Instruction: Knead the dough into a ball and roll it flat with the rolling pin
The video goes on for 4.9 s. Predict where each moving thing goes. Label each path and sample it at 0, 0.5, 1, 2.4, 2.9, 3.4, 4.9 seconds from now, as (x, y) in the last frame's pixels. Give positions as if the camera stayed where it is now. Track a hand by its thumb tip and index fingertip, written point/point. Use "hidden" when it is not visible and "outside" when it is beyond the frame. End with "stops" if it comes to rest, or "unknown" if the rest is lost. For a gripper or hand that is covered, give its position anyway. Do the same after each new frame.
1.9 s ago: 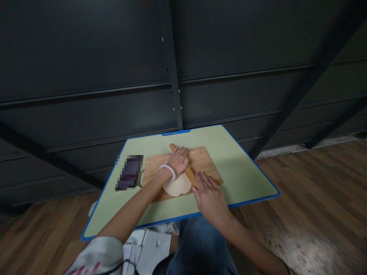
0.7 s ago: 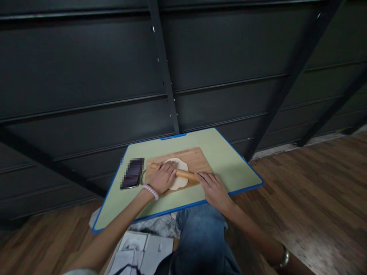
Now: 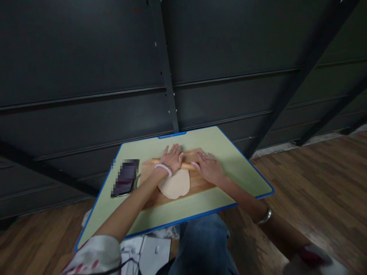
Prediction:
wooden rolling pin: (182, 165) (182, 163) (181, 180) (183, 169) (183, 187) (177, 187) (164, 172)
left hand: (183, 155)/(180, 148) (182, 151)/(179, 144) (180, 187)/(175, 170) (180, 165)/(182, 157) (173, 196)/(179, 180) (176, 202)/(169, 184) (154, 179)/(148, 168)
right hand: (193, 164)/(195, 154) (193, 158)/(193, 152) (196, 189)/(194, 175) (198, 163)/(197, 155) (202, 196)/(195, 183) (180, 182)/(173, 174) (154, 161)/(156, 159)

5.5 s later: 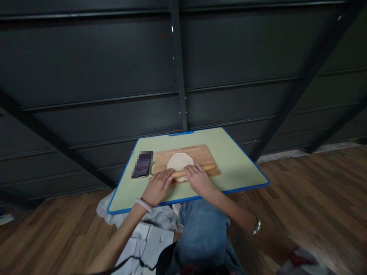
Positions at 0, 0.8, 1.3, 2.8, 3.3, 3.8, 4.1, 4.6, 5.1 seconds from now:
wooden rolling pin: (183, 173) (212, 189) (219, 188) (185, 161) (185, 155) (184, 155) (186, 160) (188, 167) (191, 160)
right hand: (187, 177)/(183, 171) (220, 196)/(216, 187) (228, 197)/(226, 189) (186, 161)/(183, 153) (182, 150)/(181, 146) (184, 147)/(185, 146) (191, 161)/(190, 154) (199, 175)/(198, 167) (201, 162)/(205, 155)

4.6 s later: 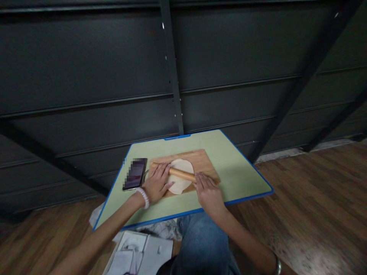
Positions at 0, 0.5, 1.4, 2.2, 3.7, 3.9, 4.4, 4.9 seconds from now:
wooden rolling pin: (185, 175) (188, 167) (189, 166) (185, 177) (182, 171) (183, 175) (176, 176) (170, 171)
left hand: (172, 183)/(170, 167) (185, 159)/(182, 152) (181, 162)/(180, 156) (179, 185)/(175, 174) (172, 172)/(163, 165) (177, 184)/(169, 174) (176, 192)/(168, 178) (166, 181)/(160, 173)
right hand: (197, 184)/(196, 175) (199, 169)/(203, 161) (201, 169)/(201, 161) (189, 174)/(185, 167) (175, 172)/(173, 163) (182, 180)/(175, 175) (167, 175)/(162, 172) (155, 165)/(154, 164)

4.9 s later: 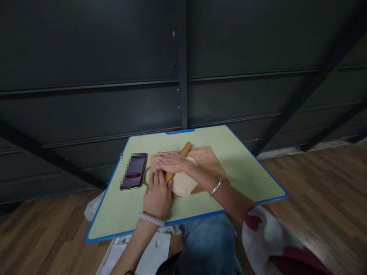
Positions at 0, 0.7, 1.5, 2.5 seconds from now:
wooden rolling pin: (174, 170) (178, 173) (184, 167) (184, 161)
left hand: (170, 181)/(163, 171) (178, 185)/(167, 173) (171, 160)/(168, 156) (168, 151)/(166, 150)
right hand: (157, 162)/(155, 161) (175, 164)/(171, 160) (182, 164)/(181, 155) (181, 152)/(183, 151)

